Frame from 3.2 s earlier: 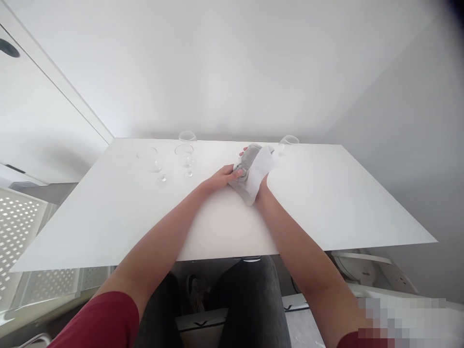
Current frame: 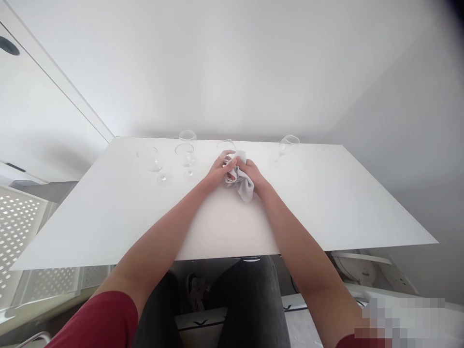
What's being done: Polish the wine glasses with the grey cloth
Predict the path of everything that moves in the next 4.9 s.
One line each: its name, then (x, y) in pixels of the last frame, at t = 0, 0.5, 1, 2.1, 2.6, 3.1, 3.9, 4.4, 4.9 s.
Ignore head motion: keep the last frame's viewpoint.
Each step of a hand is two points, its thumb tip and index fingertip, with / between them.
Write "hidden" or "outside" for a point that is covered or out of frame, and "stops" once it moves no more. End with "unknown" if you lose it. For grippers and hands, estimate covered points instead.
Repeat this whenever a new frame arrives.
grey cloth: (241, 177) (242, 168) (239, 191) (248, 203) (252, 201) (256, 196) (257, 201) (258, 196) (235, 177)
clear wine glass: (228, 156) (224, 157) (225, 161) (230, 158) (256, 154) (272, 151) (273, 151) stops
left hand: (237, 160)/(235, 155) (236, 162)/(227, 150) (241, 175)/(233, 157) (236, 164)/(227, 144) (233, 160)/(231, 153) (232, 160)/(232, 158) (232, 160)/(232, 163) (231, 160)/(232, 163) (239, 166)/(237, 159)
right hand: (235, 156)/(233, 170) (249, 150)/(243, 156) (235, 159)/(239, 171) (234, 179)/(226, 174) (245, 175)/(244, 171) (253, 171)/(255, 166) (253, 173)/(255, 173) (254, 171)/(257, 167) unknown

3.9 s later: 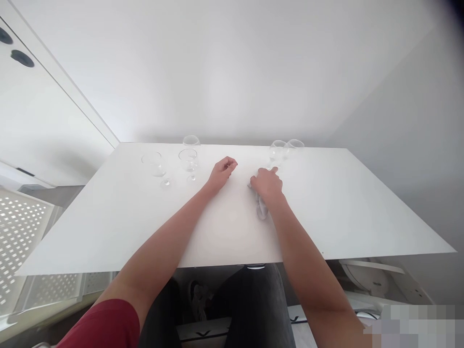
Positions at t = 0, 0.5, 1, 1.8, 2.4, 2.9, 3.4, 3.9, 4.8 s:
grey cloth: (261, 206) (262, 200) (239, 182) (235, 170) (239, 164) (242, 165) (239, 165) (244, 161) (238, 170)
clear wine glass: (190, 163) (190, 163) (190, 163) (190, 163) (190, 163) (190, 163) (189, 166) (230, 166) (229, 171)
left hand: (235, 165)/(236, 168) (235, 164)/(236, 168) (243, 170)/(241, 163) (222, 151)/(219, 159) (221, 155)/(218, 166) (212, 181)/(206, 184) (200, 177)/(191, 177) (223, 172)/(223, 168) (224, 174)/(224, 173)

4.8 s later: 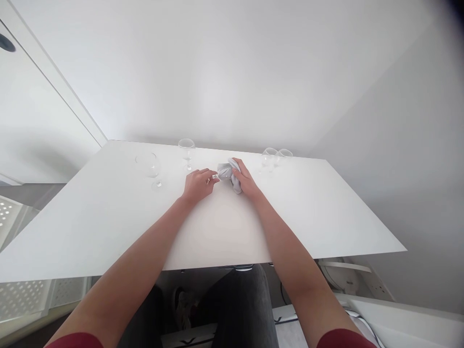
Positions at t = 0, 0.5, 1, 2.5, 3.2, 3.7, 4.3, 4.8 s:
grey cloth: (231, 174) (233, 174) (236, 170) (229, 166) (232, 172) (232, 170) (219, 172) (219, 186)
clear wine glass: (222, 175) (224, 174) (227, 169) (227, 171) (231, 176) (232, 175) (224, 161) (213, 169)
left hand: (217, 178)/(217, 176) (218, 178)/(217, 178) (219, 177)/(217, 176) (224, 173)/(220, 183) (226, 185)/(220, 193) (228, 182)/(223, 189) (226, 176)/(219, 179) (221, 171)/(220, 164)
right hand: (234, 167)/(231, 160) (235, 166)/(229, 163) (243, 161)/(237, 158) (245, 157)/(227, 159) (233, 168)/(234, 176) (247, 157)/(232, 167) (226, 167)/(219, 166) (223, 167)/(218, 178)

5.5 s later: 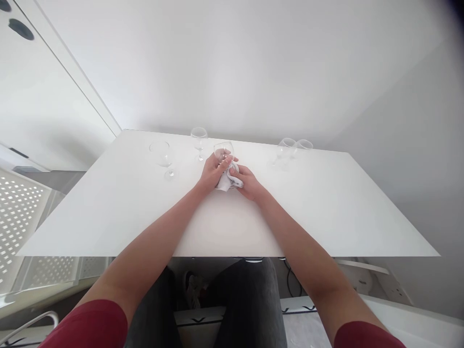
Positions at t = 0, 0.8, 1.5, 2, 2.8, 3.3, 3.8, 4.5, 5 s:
grey cloth: (229, 179) (233, 182) (244, 161) (244, 167) (246, 163) (229, 184) (248, 188) (274, 194) (230, 172)
clear wine glass: (224, 157) (227, 160) (220, 156) (225, 165) (223, 158) (226, 157) (264, 156) (293, 159) (296, 159)
left hand: (232, 158)/(230, 155) (236, 163)/(232, 156) (231, 163)/(223, 148) (239, 180)/(233, 160) (233, 163)/(223, 147) (231, 159)/(224, 145) (229, 155)/(223, 149) (230, 155)/(231, 160) (220, 149)/(216, 167)
right hand: (228, 169)/(227, 174) (233, 166)/(231, 173) (248, 152)/(241, 155) (239, 160)/(244, 162) (245, 164)/(248, 163) (230, 186)/(219, 175) (246, 186)/(247, 179) (270, 183)/(272, 187) (226, 172)/(226, 172)

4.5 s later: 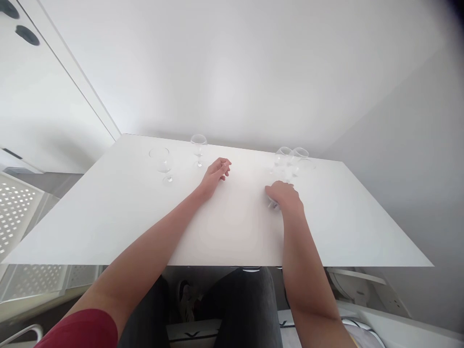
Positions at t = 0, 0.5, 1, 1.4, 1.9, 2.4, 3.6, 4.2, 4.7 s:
grey cloth: (272, 202) (228, 178) (229, 179) (229, 174) (242, 160) (237, 167) (237, 170) (252, 166) (256, 164)
clear wine glass: (199, 148) (199, 148) (199, 148) (199, 148) (214, 158) (224, 162) (227, 166) (237, 166) (248, 170)
left hand: (229, 162)/(230, 167) (220, 157)/(215, 173) (204, 156)/(196, 163) (202, 153)/(197, 149) (225, 161)/(218, 152) (236, 170)/(230, 159) (237, 172)/(230, 162) (242, 179)/(240, 171) (238, 170)/(242, 181)
right hand: (268, 191)/(270, 194) (225, 178)/(224, 179) (238, 162)/(231, 158) (246, 158)/(240, 161) (248, 160)/(244, 159) (250, 160)/(241, 150) (246, 162)/(240, 156) (249, 163)/(253, 159) (259, 160)/(261, 158)

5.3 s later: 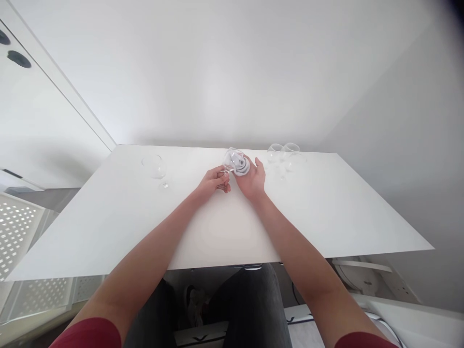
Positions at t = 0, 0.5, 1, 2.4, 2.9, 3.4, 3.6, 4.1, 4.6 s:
grey cloth: (239, 162) (239, 161) (240, 163) (241, 164) (238, 164) (236, 164) (235, 165) (226, 166) (224, 178)
clear wine glass: (233, 163) (231, 162) (236, 168) (238, 169) (230, 162) (237, 171) (236, 166) (233, 162) (222, 161)
left hand: (230, 174)/(233, 172) (230, 172)/(231, 169) (236, 181)/(231, 185) (238, 185)/(226, 192) (229, 172)/(225, 180) (238, 183)/(227, 192) (234, 177)/(228, 186) (231, 171)/(229, 182) (215, 163)/(219, 159)
right hand: (253, 157)/(244, 157) (249, 157)/(243, 163) (234, 174)/(234, 158) (239, 166)/(240, 162) unknown

